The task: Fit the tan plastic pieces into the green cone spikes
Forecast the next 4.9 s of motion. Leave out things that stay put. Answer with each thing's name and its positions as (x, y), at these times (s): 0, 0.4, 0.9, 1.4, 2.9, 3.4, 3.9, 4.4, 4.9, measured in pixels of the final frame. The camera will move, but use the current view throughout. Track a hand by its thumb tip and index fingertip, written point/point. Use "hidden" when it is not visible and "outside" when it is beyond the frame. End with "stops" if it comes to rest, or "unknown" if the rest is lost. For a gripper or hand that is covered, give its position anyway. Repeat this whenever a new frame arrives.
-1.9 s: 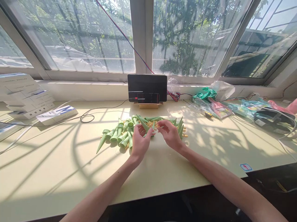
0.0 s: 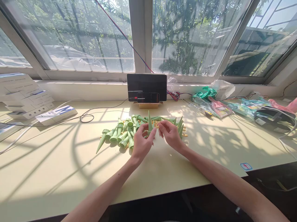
small tan plastic piece: (158, 126) (156, 128) (155, 129) (154, 130) stops
right hand: (159, 124)/(159, 128) (158, 127)/(156, 128) (157, 128)/(155, 128) (156, 129)/(155, 130) (154, 131)/(153, 131) (154, 131)/(153, 131) (154, 130)/(155, 134) (154, 129)/(156, 134) (153, 132)/(154, 132)

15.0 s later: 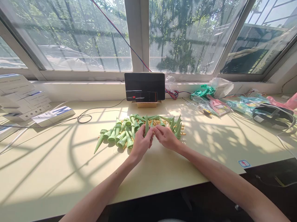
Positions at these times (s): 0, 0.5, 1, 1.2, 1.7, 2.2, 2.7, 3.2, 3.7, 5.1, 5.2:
right hand: (153, 128)/(157, 136) (153, 128)/(157, 136) (153, 128)/(156, 136) (154, 128)/(157, 136) (154, 128)/(158, 137) (152, 130)/(155, 136) (153, 129)/(158, 137) (152, 130)/(155, 137) (152, 129)/(154, 142) stops

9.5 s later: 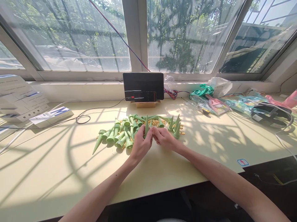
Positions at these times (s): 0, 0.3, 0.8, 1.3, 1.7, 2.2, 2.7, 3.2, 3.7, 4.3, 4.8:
green cone spike: (147, 126) (147, 127) (147, 127) (147, 127) (148, 127) (150, 130) (154, 131) (157, 131) (155, 131) (148, 131) (152, 127)
left hand: (154, 128)/(151, 135) (154, 128)/(151, 134) (154, 128)/(151, 134) (154, 128)/(151, 134) (154, 129)/(150, 136) (154, 131)/(151, 136) (155, 134)/(154, 138) (156, 135)/(157, 137) (156, 133)/(155, 137) (149, 125)/(152, 132) (155, 128)/(154, 136)
right hand: (152, 127)/(157, 138) (152, 128)/(157, 139) (152, 128)/(157, 140) (152, 128)/(158, 139) (152, 126)/(160, 137) (152, 127)/(162, 136) (151, 133)/(163, 136) (154, 137)/(164, 137) (152, 133)/(164, 136) (156, 125)/(156, 130) (155, 125)/(156, 129)

